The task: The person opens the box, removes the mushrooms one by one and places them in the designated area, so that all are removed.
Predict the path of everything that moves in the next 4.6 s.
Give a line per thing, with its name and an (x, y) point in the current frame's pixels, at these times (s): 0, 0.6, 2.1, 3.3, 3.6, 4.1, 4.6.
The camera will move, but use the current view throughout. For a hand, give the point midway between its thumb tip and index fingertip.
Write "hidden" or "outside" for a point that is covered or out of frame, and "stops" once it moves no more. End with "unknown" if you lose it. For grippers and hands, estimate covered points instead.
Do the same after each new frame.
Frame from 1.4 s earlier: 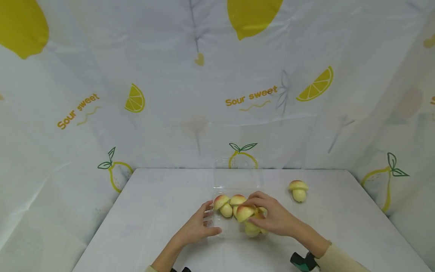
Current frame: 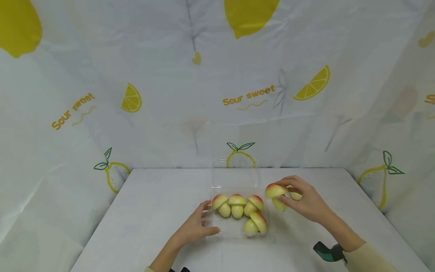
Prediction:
yellow toy mushroom with red-tinted cap: (277, 196) (291, 187) (318, 186) (315, 190) stops
right hand: (283, 193) (297, 184) (326, 181) (324, 185) (326, 185) (324, 180) (309, 182)

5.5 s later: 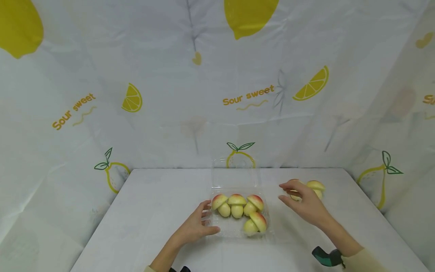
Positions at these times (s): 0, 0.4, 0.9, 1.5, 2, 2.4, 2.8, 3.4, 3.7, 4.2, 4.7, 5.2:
yellow toy mushroom with red-tinted cap: (255, 224) (255, 224) (255, 224) (254, 224) (251, 224) (245, 224) (242, 224) (246, 220) (248, 218) (255, 213) (265, 206) (272, 200)
right hand: (285, 193) (276, 200) (269, 207) (261, 218) (256, 223) (250, 223) (247, 223) (251, 218) (254, 215) (262, 209) (272, 202) (279, 195)

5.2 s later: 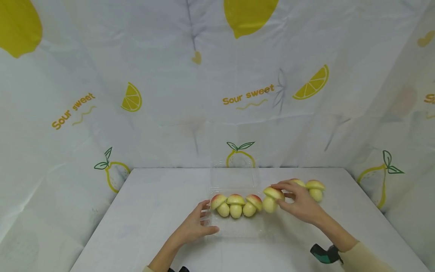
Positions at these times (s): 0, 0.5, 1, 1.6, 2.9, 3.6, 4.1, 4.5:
yellow toy mushroom with red-tinted cap: (272, 199) (276, 192) (277, 183) (279, 182) (278, 189) stops
right hand: (278, 195) (283, 188) (284, 179) (284, 176) (282, 185) (284, 182) (278, 187) (274, 191)

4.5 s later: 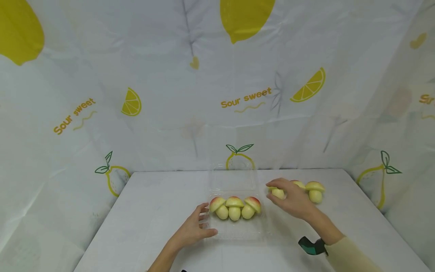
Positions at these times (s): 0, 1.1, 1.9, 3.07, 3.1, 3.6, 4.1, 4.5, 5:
yellow toy mushroom with red-tinted cap: (251, 207) (250, 207) (250, 207) (257, 202) (257, 203) (266, 203) (278, 201) (289, 199) (300, 197)
right hand: (273, 193) (257, 206) (255, 204) (261, 197) (262, 197) (271, 197) (283, 196) (295, 193) (308, 191)

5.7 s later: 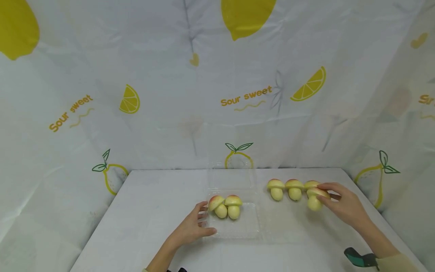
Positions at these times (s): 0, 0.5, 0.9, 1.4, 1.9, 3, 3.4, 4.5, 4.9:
yellow toy mushroom with red-tinted cap: (316, 199) (323, 203) (327, 207) (329, 209) (329, 209) (331, 209) stops
right hand: (324, 193) (329, 198) (332, 201) (333, 204) (333, 203) (311, 196) (301, 197) (269, 196) (257, 197)

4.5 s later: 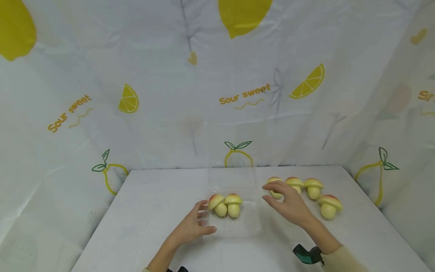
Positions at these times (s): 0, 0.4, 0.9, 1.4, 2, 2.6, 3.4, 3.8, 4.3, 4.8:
yellow toy mushroom with red-tinted cap: (233, 206) (233, 206) (233, 206) (233, 206) (233, 206) (235, 206) (243, 204) (251, 203) (269, 200) (285, 201)
right hand: (268, 194) (257, 195) (245, 196) (242, 196) (237, 199) (238, 199) (247, 197) (255, 196) (274, 194) (290, 194)

